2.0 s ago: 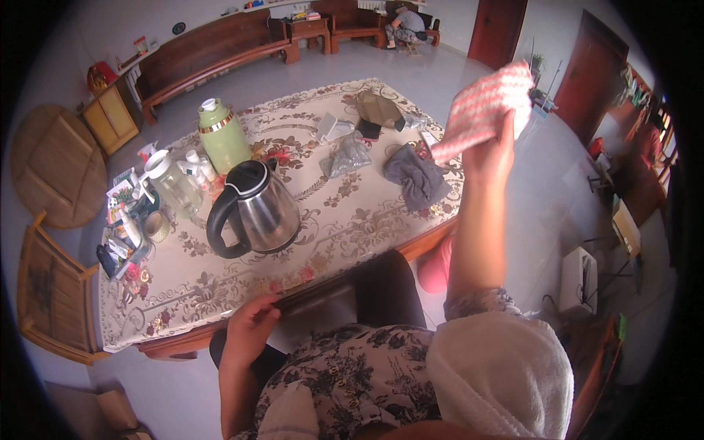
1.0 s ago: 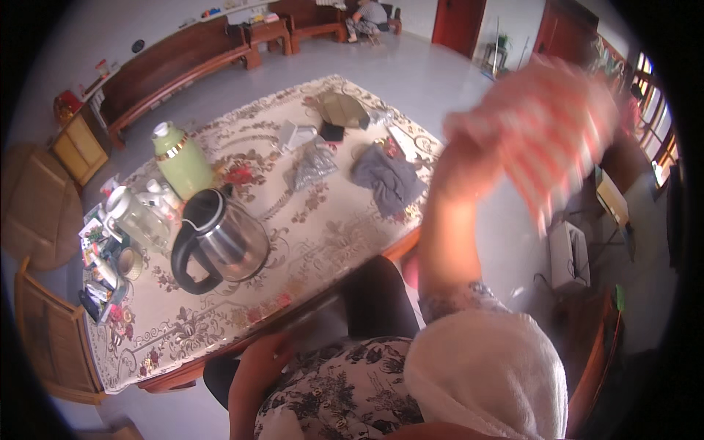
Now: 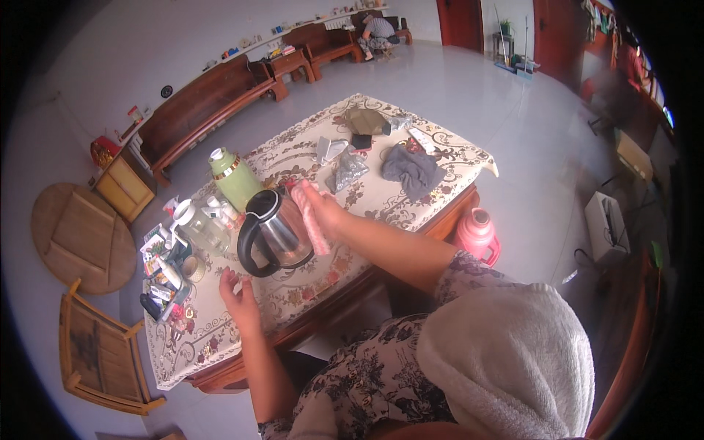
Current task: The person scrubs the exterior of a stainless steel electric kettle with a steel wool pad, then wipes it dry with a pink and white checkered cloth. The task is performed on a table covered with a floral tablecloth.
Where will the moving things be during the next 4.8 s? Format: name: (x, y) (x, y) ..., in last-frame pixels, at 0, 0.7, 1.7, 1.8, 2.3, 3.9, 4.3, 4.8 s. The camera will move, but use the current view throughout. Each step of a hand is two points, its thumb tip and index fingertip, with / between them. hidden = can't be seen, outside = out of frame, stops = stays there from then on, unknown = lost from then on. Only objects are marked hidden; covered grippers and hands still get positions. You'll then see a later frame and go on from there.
stainless steel electric kettle: (276, 231) (273, 231) (276, 229) (275, 229) (268, 213) (277, 196) (266, 215) (267, 213)
pink and white checkered cloth: (309, 216) (307, 219) (297, 201) (305, 204) (301, 212) (319, 209) (302, 200) (306, 206)
left hand: (249, 278)/(232, 268) (248, 248)/(244, 245) (255, 253)/(251, 250) (255, 253)/(251, 251) (273, 246)/(267, 243) (297, 210)/(285, 217) (286, 218)/(280, 229) (289, 222)/(280, 231)
right hand: (306, 182)/(294, 195) (314, 228)/(311, 229) (273, 212)/(274, 203) (273, 215)/(274, 205) (281, 204)/(287, 196) (299, 214)/(310, 201) (283, 215)/(287, 209) (277, 217)/(277, 203)

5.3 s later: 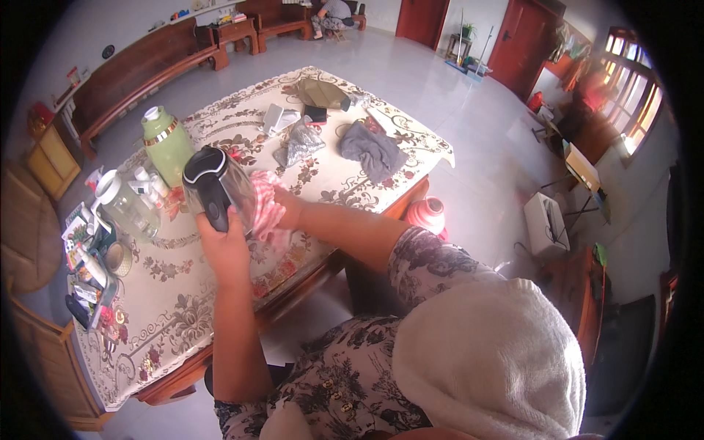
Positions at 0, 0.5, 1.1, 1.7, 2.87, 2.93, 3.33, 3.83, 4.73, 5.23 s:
stainless steel electric kettle: (217, 191) (220, 204) (214, 205) (213, 195) (213, 223) (214, 224) (211, 226) (222, 224) (222, 223) (219, 229)
pink and white checkered cloth: (265, 206) (272, 214) (229, 166) (241, 241) (254, 211) (257, 214) (232, 187) (254, 210) (251, 204) (216, 180)
left hand: (231, 207)/(220, 214) (181, 217)/(187, 220) (195, 186)/(173, 178) (197, 180)/(178, 173) (162, 173)/(165, 157) (162, 173)/(164, 158) (153, 186)/(155, 183) (171, 202)/(168, 185) (176, 195)/(170, 176) (176, 203)/(174, 180)
right hand: (253, 226)/(238, 199) (271, 229)/(270, 225) (212, 159)/(212, 169) (234, 229)/(238, 232) (226, 206)/(234, 206) (232, 217)/(239, 216) (218, 206)/(219, 196) (225, 206)/(223, 198) (219, 193)/(222, 199) (180, 171)/(178, 186)

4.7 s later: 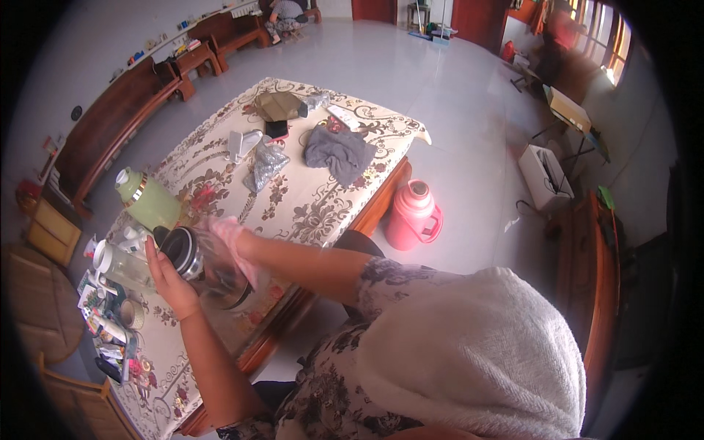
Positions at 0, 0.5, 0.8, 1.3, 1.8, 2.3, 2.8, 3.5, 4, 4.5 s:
stainless steel electric kettle: (206, 266) (205, 273) (204, 270) (208, 272) (204, 263) (207, 265) (204, 268) (204, 270) (202, 274) (183, 264)
pink and white checkered cloth: (230, 239) (189, 229) (229, 237) (221, 235) (250, 253) (167, 218) (190, 233) (248, 249) (245, 249) (189, 239)
right hand: (198, 237)/(203, 241) (154, 232)/(159, 243) (205, 231)/(203, 243) (183, 244)/(182, 228) (218, 274)/(219, 247) (144, 237)/(146, 236) (167, 246)/(165, 252) (242, 229)/(244, 224) (244, 236)/(244, 221) (180, 243)/(174, 242)

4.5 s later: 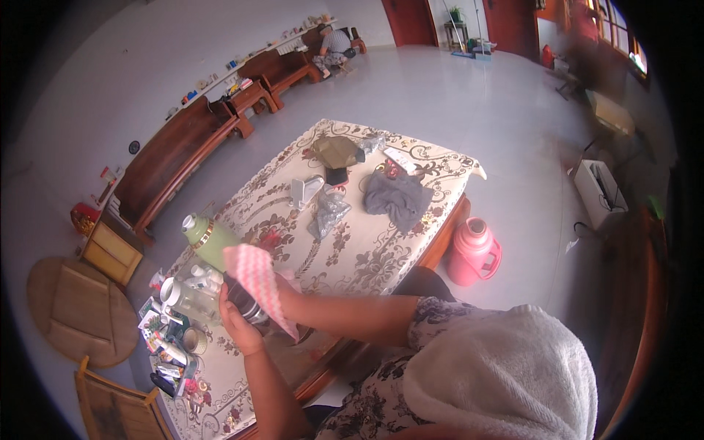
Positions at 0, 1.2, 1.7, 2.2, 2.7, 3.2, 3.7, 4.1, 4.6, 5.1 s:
stainless steel electric kettle: (251, 302) (268, 308) (265, 311) (274, 299) (272, 306) (269, 305) (273, 300) (268, 305) (271, 309) (267, 312)
pink and white checkered cloth: (257, 279) (292, 287) (258, 271) (317, 287) (267, 256) (321, 303) (323, 301) (316, 304) (280, 274) (297, 284)
left hand: (226, 303)/(226, 285) (229, 304)/(226, 287) (229, 308)/(224, 291) (237, 293)/(232, 279) (231, 295)/(230, 280) (222, 293)/(228, 276) (228, 290)/(231, 274) (227, 292)/(229, 275) (227, 300)/(225, 281) (222, 306)/(220, 288)
right hand: (248, 283)/(242, 281) (256, 273)/(251, 295) (242, 282)/(242, 284) (297, 289)/(298, 287) (243, 255)/(241, 248) (289, 280)/(293, 283) (289, 301)/(302, 278) (286, 302)/(297, 275) (248, 287)/(245, 269) (305, 314)/(289, 289)

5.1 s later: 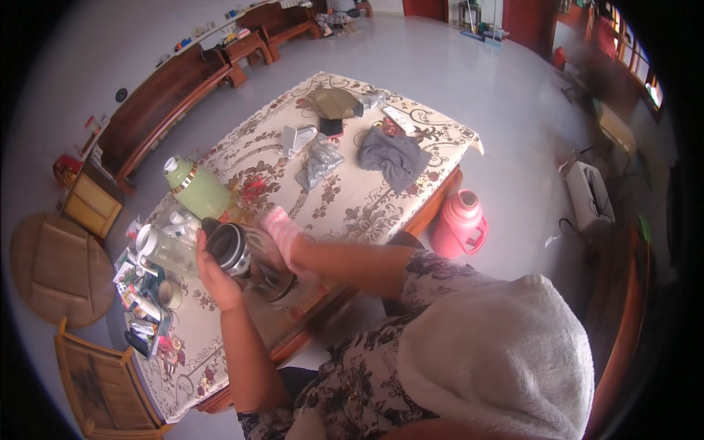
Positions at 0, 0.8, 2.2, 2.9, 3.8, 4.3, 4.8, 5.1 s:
stainless steel electric kettle: (249, 261) (241, 257) (250, 245) (240, 245) (246, 245) (255, 255) (250, 251) (237, 244)
pink and white checkered cloth: (282, 233) (256, 224) (287, 202) (263, 225) (296, 240) (232, 226) (226, 212) (270, 227)
left hand: (202, 252)/(201, 232) (212, 247)/(203, 236) (234, 259)/(246, 272) (252, 254)/(269, 268) (249, 255)/(264, 270) (247, 259)/(261, 270) (249, 258)/(266, 274) (252, 255)/(267, 268)
right hand: (288, 266)/(273, 238) (236, 236)/(234, 227) (297, 209)/(287, 194) (244, 232)/(234, 213) (299, 267)/(296, 256) (224, 230)/(219, 206) (215, 194)/(210, 202) (255, 219)/(247, 212)

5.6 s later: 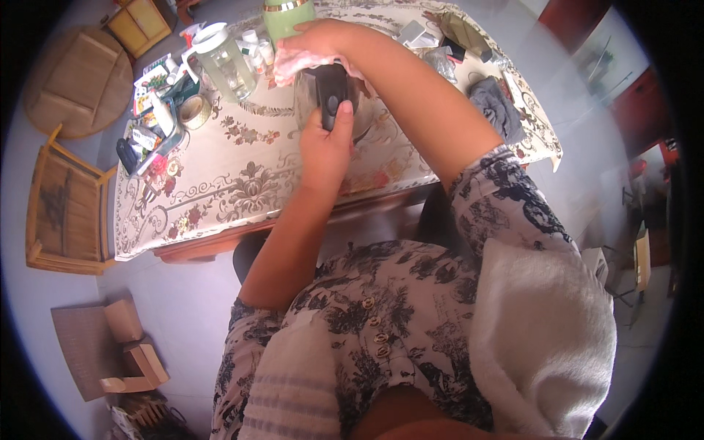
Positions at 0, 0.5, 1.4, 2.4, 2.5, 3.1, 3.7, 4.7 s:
stainless steel electric kettle: (330, 97) (333, 81) (340, 83) (327, 101) (332, 93) (330, 104) (340, 119) (329, 98)
pink and white checkered cloth: (305, 62) (383, 104) (360, 147) (355, 129) (359, 122) (348, 115) (374, 107) (381, 78)
left hand: (345, 101)/(346, 123) (341, 97)/(343, 122) (335, 91)/(342, 127) (325, 92)/(331, 127) (328, 89)/(335, 124) (333, 90)/(338, 121) (296, 93)/(307, 122) (246, 81)/(275, 118)
right hand: (281, 40)/(293, 39) (349, 91)/(341, 85) (333, 122)/(335, 115) (324, 97)/(322, 105) (328, 98)/(325, 107) (342, 78)/(331, 80) (325, 54)/(320, 55) (334, 55)/(330, 58)

